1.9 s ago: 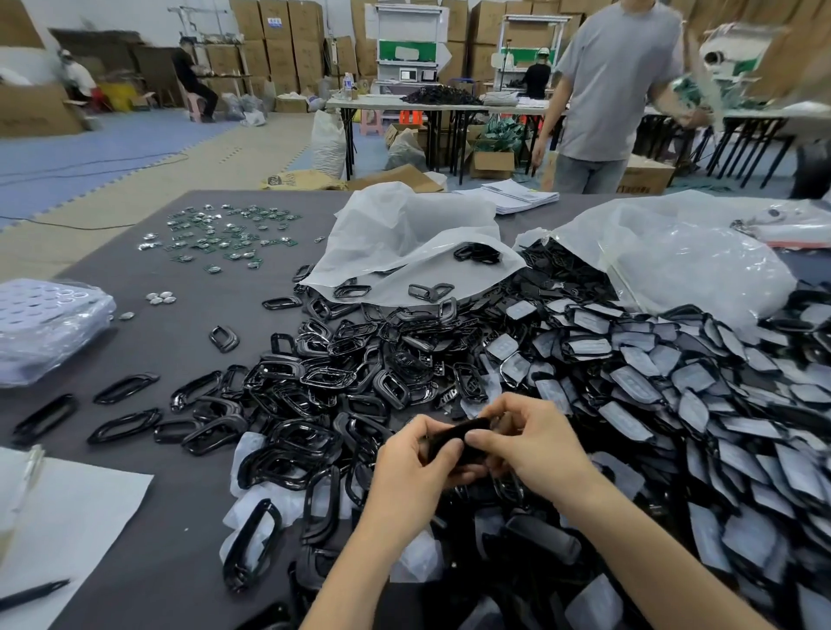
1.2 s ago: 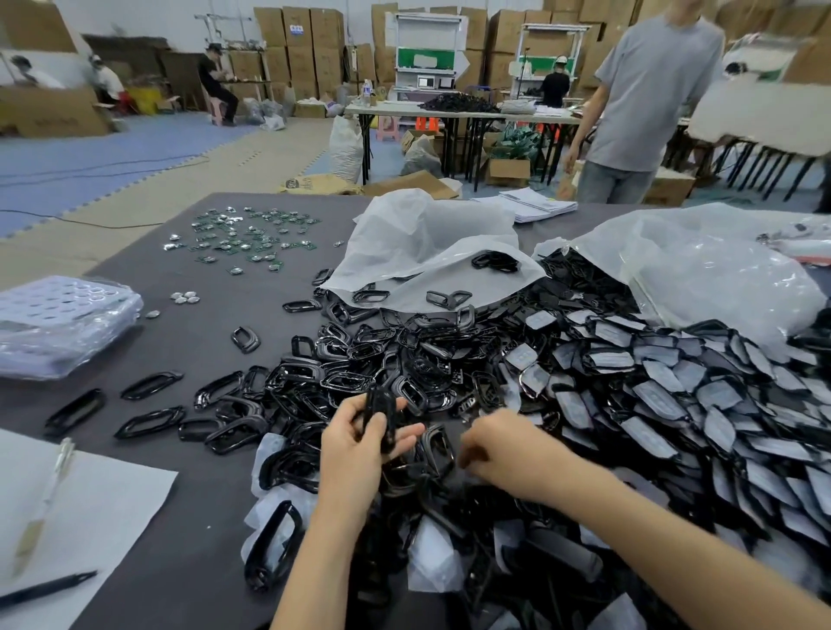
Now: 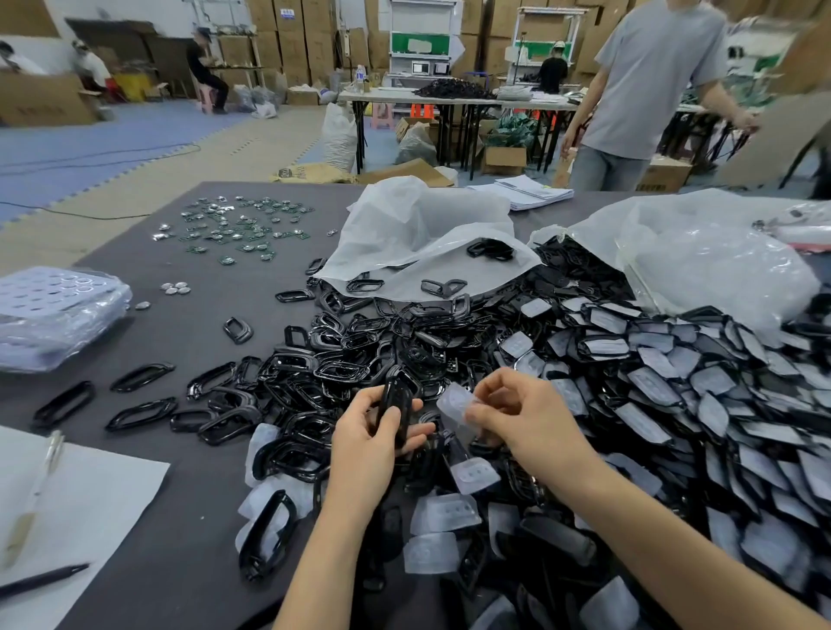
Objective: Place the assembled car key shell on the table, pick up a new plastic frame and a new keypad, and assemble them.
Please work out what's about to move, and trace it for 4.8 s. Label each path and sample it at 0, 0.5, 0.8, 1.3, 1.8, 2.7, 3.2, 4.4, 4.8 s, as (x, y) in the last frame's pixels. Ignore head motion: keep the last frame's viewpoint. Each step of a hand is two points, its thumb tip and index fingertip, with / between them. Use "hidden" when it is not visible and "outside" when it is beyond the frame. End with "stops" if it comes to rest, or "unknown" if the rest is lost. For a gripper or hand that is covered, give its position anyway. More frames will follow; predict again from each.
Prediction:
black key shell: (396, 407) (427, 414) (430, 413) (440, 416) (441, 417) (454, 422) (469, 431) (476, 442) (489, 447)
translucent gray keypad: (457, 404) (471, 378) (467, 383) (482, 393) (454, 421) (475, 422) (475, 436) (478, 442) (489, 449)
left hand: (393, 406)/(405, 392) (427, 412)/(440, 399) (428, 411)/(442, 398) (436, 416)/(449, 402) (447, 420)/(457, 400) (464, 428)/(469, 384) (466, 430)/(487, 407) (465, 421)/(485, 429) (470, 423)/(488, 461)
right hand: (464, 412)/(471, 410) (472, 387)/(479, 373) (482, 401)/(471, 381) (485, 383)/(488, 378) (460, 411)/(462, 404) (470, 407)/(476, 404) (478, 423)/(482, 401) (482, 413)/(486, 416) (493, 422)/(496, 427)

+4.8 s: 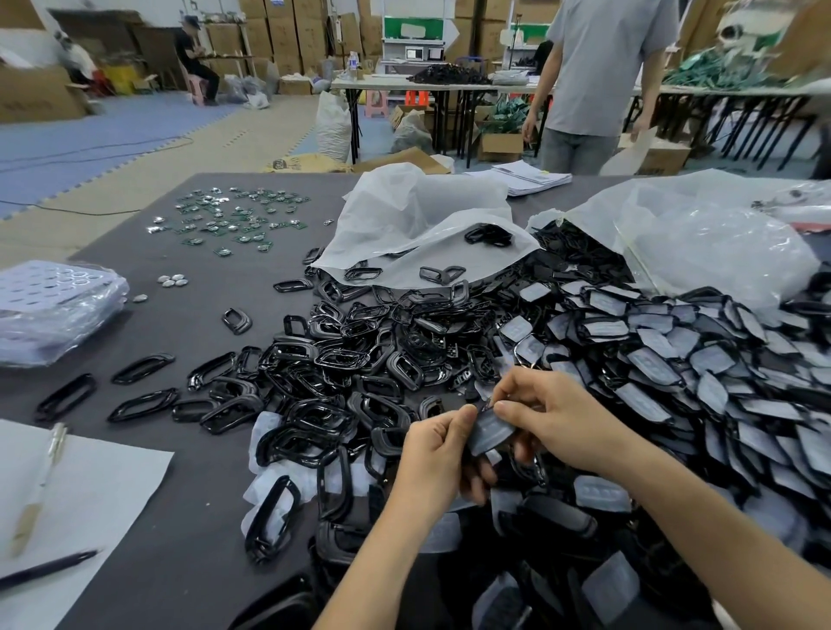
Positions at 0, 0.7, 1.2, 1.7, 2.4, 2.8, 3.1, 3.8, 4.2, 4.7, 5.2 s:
black key shell: (490, 429) (497, 409) (487, 408) (482, 409) (489, 408) (490, 404) (478, 398) (472, 386) (491, 404) (482, 412) (485, 428)
translucent gray keypad: (490, 430) (499, 409) hidden hidden hidden hidden hidden hidden (492, 400) (482, 412) (485, 431)
left hand: (470, 405)/(489, 442) (501, 421)/(506, 385) (485, 413)/(494, 395) (468, 409)/(482, 402) (467, 413)/(459, 375) (465, 407)/(449, 373) (448, 402)/(429, 367) (450, 397)/(460, 380) (478, 419)/(485, 397) (463, 405)/(477, 412) (470, 408)/(481, 430)
right hand: (494, 404)/(496, 409) (505, 405)/(506, 396) (505, 398)/(499, 405) (496, 393)/(490, 395) (510, 389)/(503, 382) (508, 393)/(507, 387) (494, 383)/(497, 377) (492, 386)/(486, 366) (502, 386)/(490, 390) (487, 389)/(493, 405) (487, 406)/(487, 425)

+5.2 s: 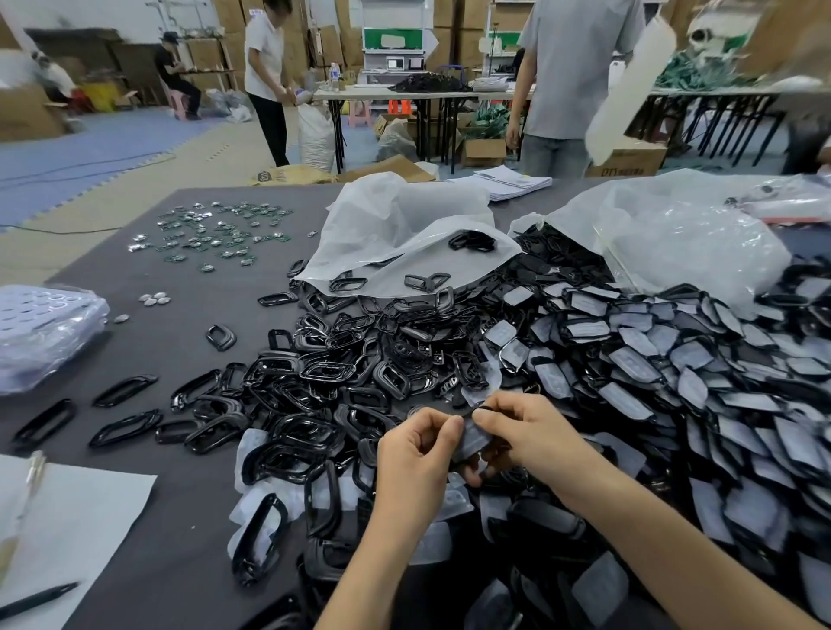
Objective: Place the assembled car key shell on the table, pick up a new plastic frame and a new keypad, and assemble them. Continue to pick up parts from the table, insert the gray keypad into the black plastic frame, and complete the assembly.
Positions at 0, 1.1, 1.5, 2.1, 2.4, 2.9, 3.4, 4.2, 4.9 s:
black key shell: (470, 435) (475, 440) (475, 438) (481, 435) (554, 451) (752, 410) hidden hidden hidden
translucent gray keypad: (470, 438) (477, 444) (477, 436) (482, 437) (553, 454) (751, 415) hidden hidden hidden
black plastic frame: hidden hidden hidden hidden hidden hidden hidden (408, 433) (401, 404)
left hand: (455, 416)/(466, 438) (458, 427)/(485, 429) (455, 426)/(474, 413) (469, 424)/(478, 394) (490, 431)/(499, 408) (467, 478)/(476, 450) (411, 408)/(411, 390) (429, 425)/(416, 427) (405, 400)/(399, 402)
right hand: (471, 413)/(473, 432) (472, 412)/(461, 421) (485, 399)/(467, 420) (485, 412)/(476, 422) (547, 423)/(558, 438) (741, 387)/(745, 378) (455, 386)/(443, 382) (455, 341)/(453, 356) (459, 390)/(457, 390)

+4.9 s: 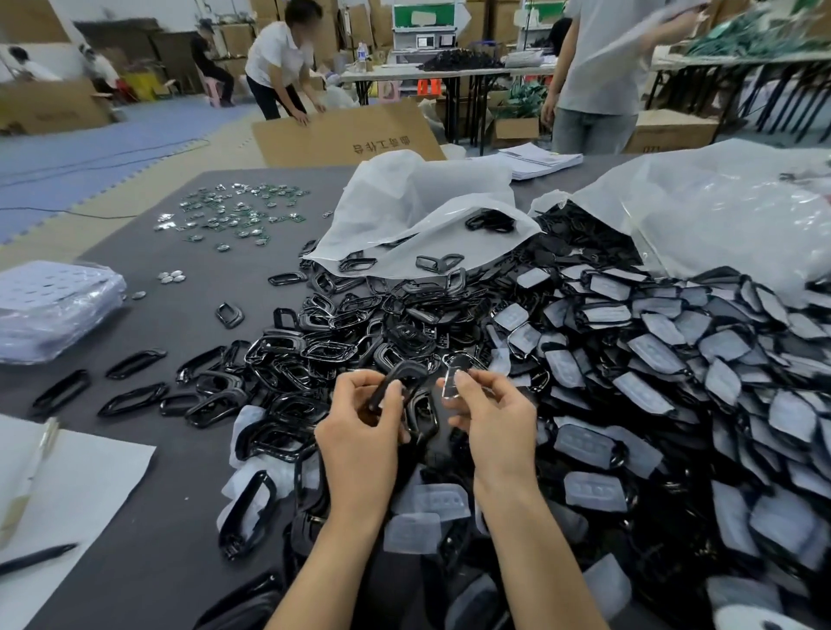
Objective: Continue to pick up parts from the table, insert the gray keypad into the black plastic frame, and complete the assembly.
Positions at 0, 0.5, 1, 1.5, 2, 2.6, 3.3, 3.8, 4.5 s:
black plastic frame: (393, 387) (424, 377) (429, 374) (364, 398) (405, 404) (414, 391) (424, 400) (412, 388) (425, 402)
black button insert: (452, 383) (448, 385) (447, 381) (463, 376) (461, 376) (470, 403) (466, 388) (422, 378) (428, 401)
left hand: (398, 382)/(391, 384) (406, 395)/(406, 357) (411, 391)/(411, 361) (377, 387)/(390, 373) (402, 386)/(411, 376) (420, 399)/(410, 355) (419, 398)/(429, 394) (410, 389)/(421, 388) (425, 402)/(430, 373)
right hand: (458, 374)/(455, 374) (450, 385)/(457, 379) (455, 379)/(453, 381) (466, 368)/(458, 368) (464, 368)/(456, 368) (465, 374)/(463, 363) (458, 383)/(453, 359) (431, 386)/(446, 375) (442, 394)/(433, 390)

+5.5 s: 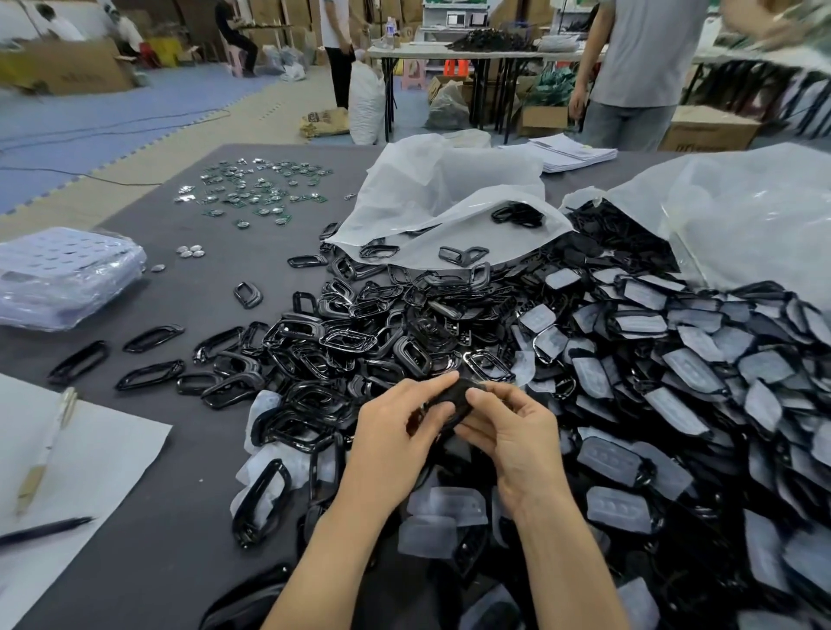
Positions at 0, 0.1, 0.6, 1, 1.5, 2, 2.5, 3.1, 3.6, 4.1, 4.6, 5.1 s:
black plastic frame: (452, 401) (455, 396) (451, 390) (453, 394) (455, 393) (461, 384) (478, 403) (416, 400) (392, 392) (418, 402) (456, 405) (458, 398)
black button insert: (454, 400) (456, 396) (452, 389) (454, 393) (456, 393) (461, 385) (478, 403) (419, 398) (393, 389) (419, 401) stops
translucent gray keypad: hidden hidden hidden hidden hidden hidden hidden (486, 390) (477, 386) (493, 366) (493, 409) (493, 417)
left hand: (446, 401)/(456, 369) (442, 396)/(453, 378) (430, 383)/(441, 397) (430, 385)/(442, 386) (435, 387)/(447, 391) (440, 381)/(455, 387) (459, 392)/(467, 401) (407, 399)/(404, 392) (390, 396)/(396, 346) (412, 398)/(450, 380) (478, 403)/(493, 405) (465, 403)/(491, 409)
right hand: (466, 391)/(472, 388) (468, 389)/(475, 385) (466, 384)/(469, 382) (456, 388)/(460, 385) (462, 386)/(471, 383) (477, 378)/(464, 378) (508, 362)/(495, 392) (515, 391)/(509, 388) (472, 377)/(476, 373) (513, 358)/(513, 361) (502, 407)/(508, 390) (494, 411)/(490, 398)

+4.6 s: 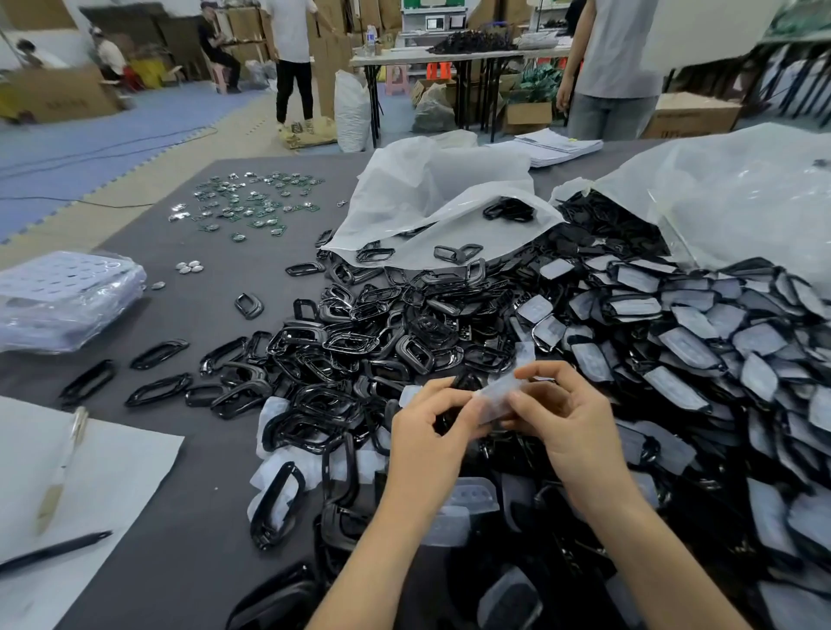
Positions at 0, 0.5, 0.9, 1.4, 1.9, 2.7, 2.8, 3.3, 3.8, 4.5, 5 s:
black plastic frame: (461, 396) (463, 389) (428, 391) (442, 391) (458, 388) (474, 388) (477, 388) (489, 391) (486, 395) (493, 407) (490, 420)
black button insert: (426, 393) (428, 390) (429, 388) (443, 389) (459, 387) (475, 386) (479, 387) hidden hidden hidden hidden
translucent gray keypad: (497, 397) (498, 405) (516, 378) (537, 400) (499, 412) (484, 432) (481, 418) (491, 409) (494, 406) (492, 412) (489, 420)
left hand: (482, 393)/(497, 394) (469, 394)/(495, 397) (425, 392)/(451, 358) (437, 396)/(431, 340) (456, 397)/(465, 373) (464, 400)/(479, 366) (475, 403)/(486, 367) (475, 408)/(494, 369) (475, 407)/(502, 374) (489, 416)/(513, 393) (481, 398)/(507, 399)
right hand: (506, 395)/(511, 378) (499, 399)/(494, 387) (516, 393)/(522, 361) (534, 375)/(516, 382) (507, 397)/(505, 384) (492, 422)/(499, 417) (496, 411)/(501, 403) (508, 392)/(516, 391) (505, 389)/(518, 393) (501, 408)/(507, 388) (502, 413)/(499, 403)

